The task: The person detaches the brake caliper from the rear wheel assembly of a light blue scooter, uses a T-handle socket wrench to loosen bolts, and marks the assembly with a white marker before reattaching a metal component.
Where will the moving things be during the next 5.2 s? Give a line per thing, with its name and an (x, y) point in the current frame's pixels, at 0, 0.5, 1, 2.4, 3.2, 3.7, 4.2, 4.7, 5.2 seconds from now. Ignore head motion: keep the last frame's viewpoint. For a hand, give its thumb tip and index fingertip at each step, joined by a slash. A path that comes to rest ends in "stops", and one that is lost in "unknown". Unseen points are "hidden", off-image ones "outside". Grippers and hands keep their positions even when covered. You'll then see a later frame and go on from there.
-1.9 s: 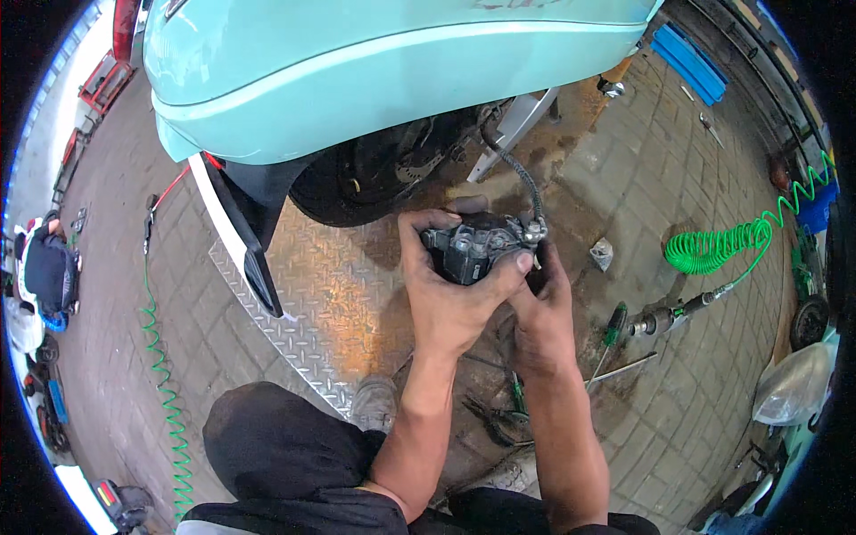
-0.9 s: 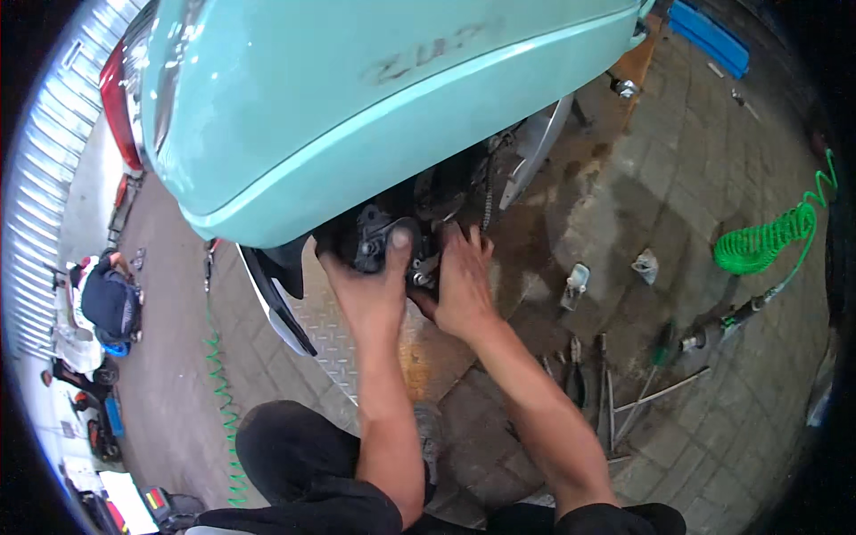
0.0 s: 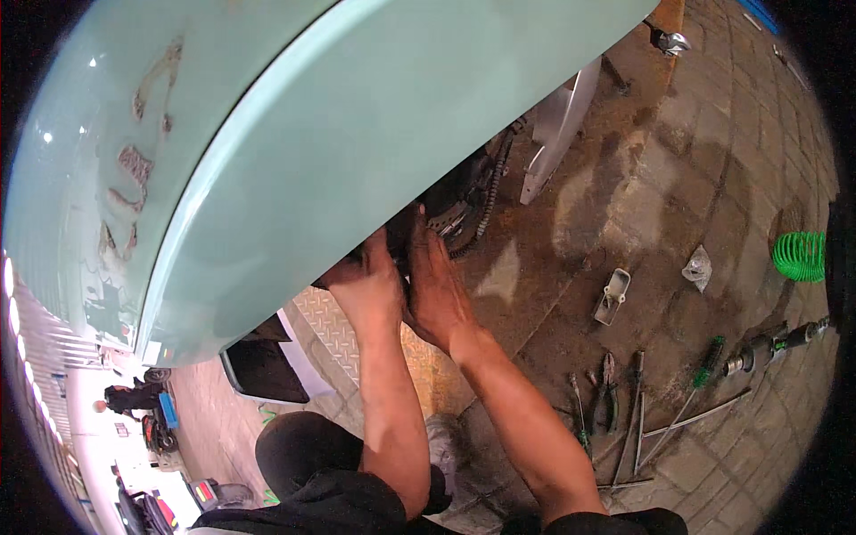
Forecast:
black brake caliper: (399, 241) (421, 216) (394, 185) (456, 220) (425, 254) (420, 253) (420, 248) (419, 238) (413, 235)
left hand: (369, 212)/(332, 199) (457, 213)/(361, 187) (426, 198)/(330, 189) (456, 211)/(399, 192) (420, 217)/(418, 218) (415, 221)/(426, 222) (417, 217)/(430, 213) (418, 217)/(431, 206) (416, 216)/(425, 211)
right hand: (399, 274)/(428, 207) (405, 271)/(439, 205) (566, 241)/(584, 227) (474, 168)/(486, 152) (481, 200)/(490, 160) (476, 203)/(478, 148) (482, 189)/(493, 154) (508, 167)/(524, 131) (498, 189)/(492, 139)

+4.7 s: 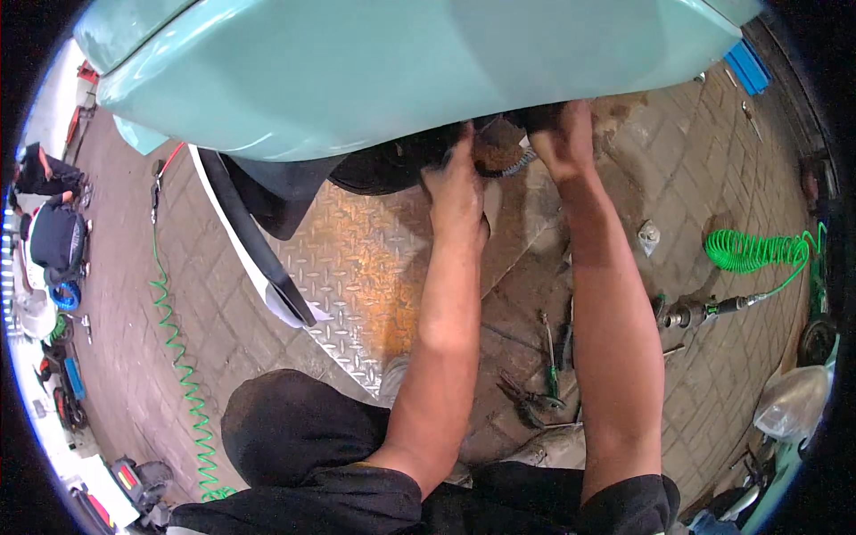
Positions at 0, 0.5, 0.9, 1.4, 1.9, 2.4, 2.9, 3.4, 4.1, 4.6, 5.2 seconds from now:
black brake caliper: (445, 144) (436, 141) (425, 141) (462, 116) (456, 124) (467, 121) (475, 124) (429, 145) (413, 154) (430, 139) (426, 146)
left hand: (470, 118)/(454, 120) (462, 118)/(443, 124) (453, 113)/(439, 120) (499, 79)/(446, 67) (495, 94)/(411, 77) (502, 98)/(429, 70) (507, 102)/(451, 76) (449, 102)/(420, 103) (429, 121)/(413, 135) (462, 110)/(434, 111) (452, 119)/(431, 127)
right hand: (518, 110)/(536, 86) (518, 122)/(527, 81) (517, 94)/(524, 77) (532, 76)/(520, 61) (510, 82)/(506, 69) (535, 114)/(532, 85) (522, 100)/(524, 86) (515, 113)/(525, 89) (517, 111)/(527, 90) (512, 88)/(499, 82) (513, 101)/(507, 89)

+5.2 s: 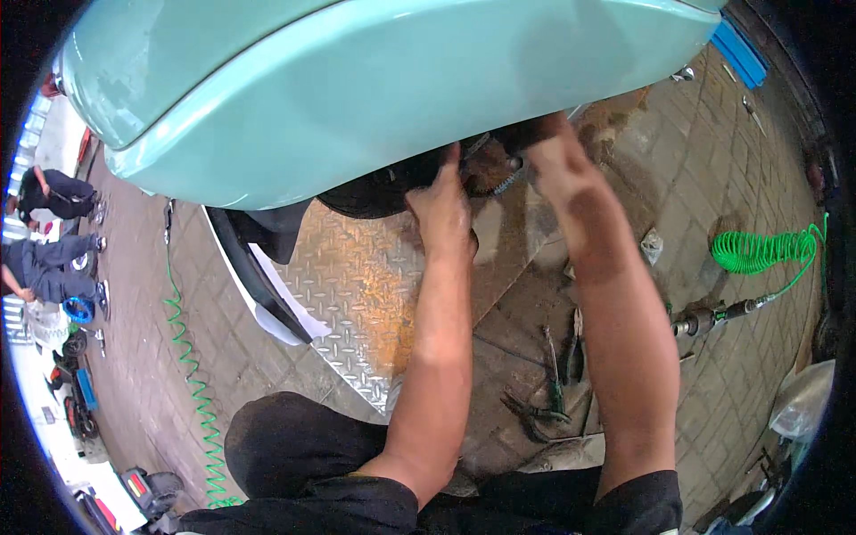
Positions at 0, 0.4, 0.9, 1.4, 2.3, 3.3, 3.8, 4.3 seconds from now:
black brake caliper: (428, 167) (424, 172) (456, 164) (463, 158) (478, 144) (479, 169) (477, 166) (455, 167)
left hand: (450, 139)/(434, 147) (426, 148)/(430, 141) (453, 172)/(474, 169) (460, 160)/(487, 154) (434, 169)/(463, 154) (469, 167)/(489, 162) (455, 163)/(481, 156) (420, 171)/(445, 154)
right hand: (511, 117)/(505, 106) (513, 134)/(527, 96) (522, 107)/(524, 100) (579, 133)/(578, 142) (550, 319)/(556, 304) (500, 182)/(505, 167) (493, 179)/(496, 149) (462, 170)/(493, 160)

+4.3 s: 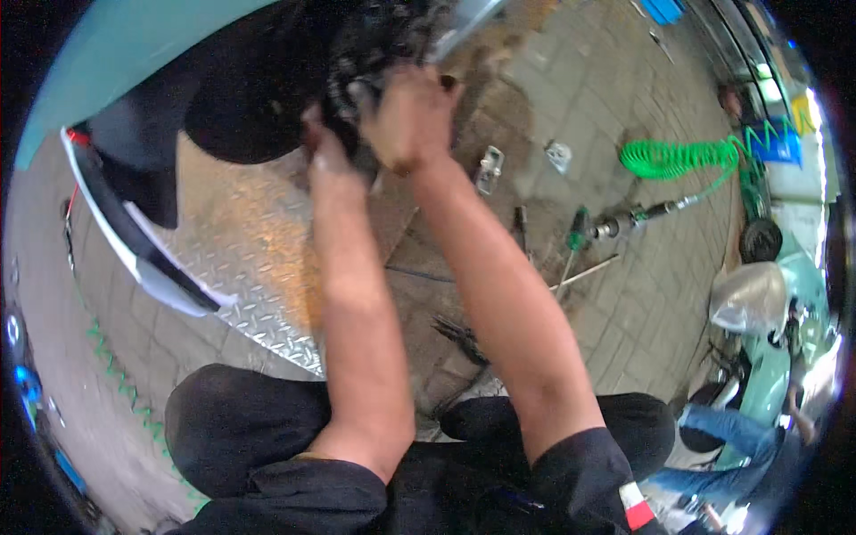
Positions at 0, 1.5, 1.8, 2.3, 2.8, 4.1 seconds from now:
black brake caliper: (350, 87) (365, 49) stops
chrome T-handle socket wrench: (582, 274) (582, 274) (578, 284) (569, 289) (624, 195) (570, 112)
left hand: (311, 101)/(337, 81) (345, 139)/(372, 133) (372, 132)/(400, 138) (432, 148)/(442, 153) (632, 231)/(616, 214) (476, 46)/(501, 44)
right hand: (358, 90)/(391, 78) (545, 315)/(555, 306) (569, 281)/(578, 276) (575, 278)/(578, 287) (613, 270)/(618, 244) (623, 156)/(596, 144)

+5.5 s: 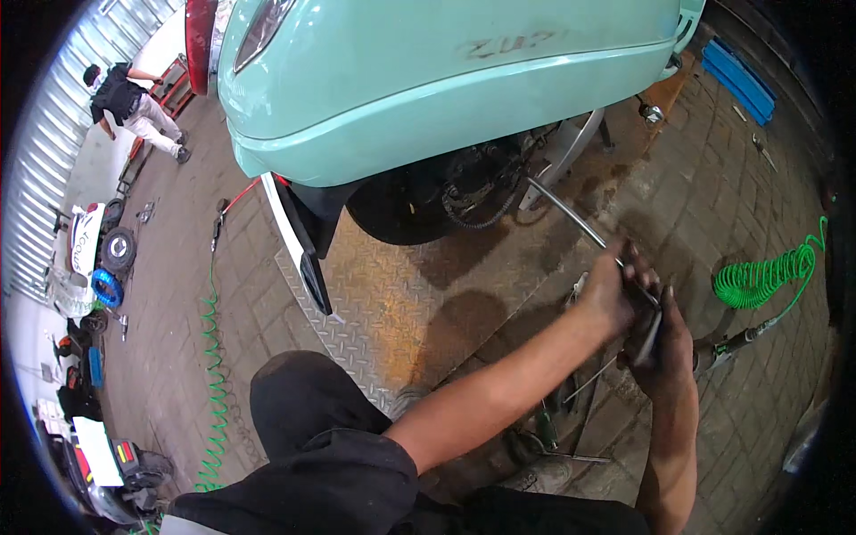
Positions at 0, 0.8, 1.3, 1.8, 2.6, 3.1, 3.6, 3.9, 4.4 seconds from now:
left hand: (613, 222)/(620, 247) (625, 231)/(626, 247) (609, 209)/(608, 227) (603, 202)/(608, 217) (621, 211)/(629, 227) (636, 202)/(642, 223) (642, 205)/(640, 234) (632, 204)/(630, 223) (622, 202)/(623, 225)
right hand: (668, 293)/(650, 312) (665, 306)/(666, 304) (660, 310)/(683, 271) (677, 311)/(687, 295) (675, 306)/(689, 295) (668, 308)/(666, 281) (660, 291)/(679, 272) (680, 284)/(670, 289) (667, 314)/(683, 302)

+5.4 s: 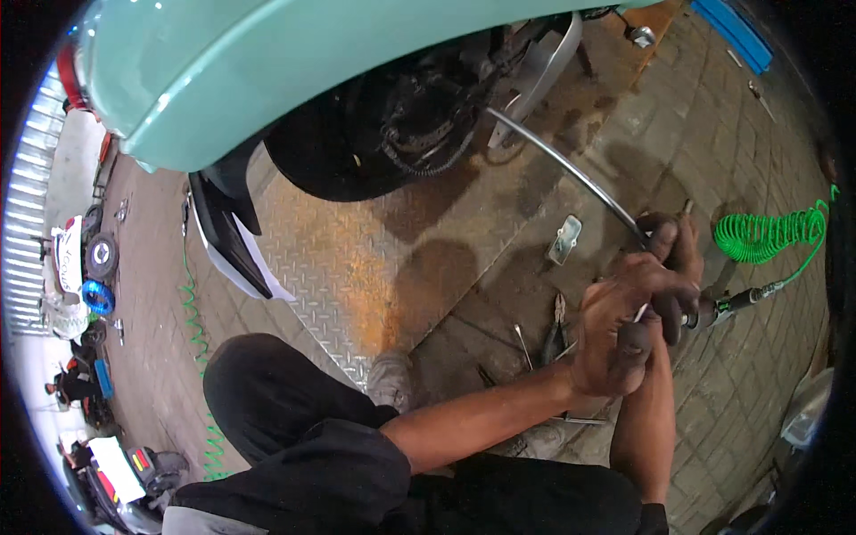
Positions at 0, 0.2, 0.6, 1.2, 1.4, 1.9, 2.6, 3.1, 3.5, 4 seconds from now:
chrome T-handle socket wrench: (582, 177) (573, 171) (573, 187) (517, 228) (510, 224) (510, 219) (528, 220) (511, 217) (520, 216) (507, 216)
left hand: (656, 349)/(687, 293) (682, 356)/(708, 305) (517, 182)/(553, 180) (454, 172)/(476, 166) (460, 175)/(482, 169) (526, 211)/(549, 243) (549, 213)/(558, 251) (541, 205)/(553, 238) (532, 203)/(550, 228) (522, 201)/(540, 224)
right hand: (667, 220)/(660, 229) (671, 239)/(665, 237) (628, 261)/(636, 243) (580, 312)/(584, 293) (573, 313)/(580, 296) (621, 269)/(571, 289) (615, 307)/(618, 297) (616, 339)/(627, 306) (624, 328)/(627, 272) (627, 335)/(646, 278)

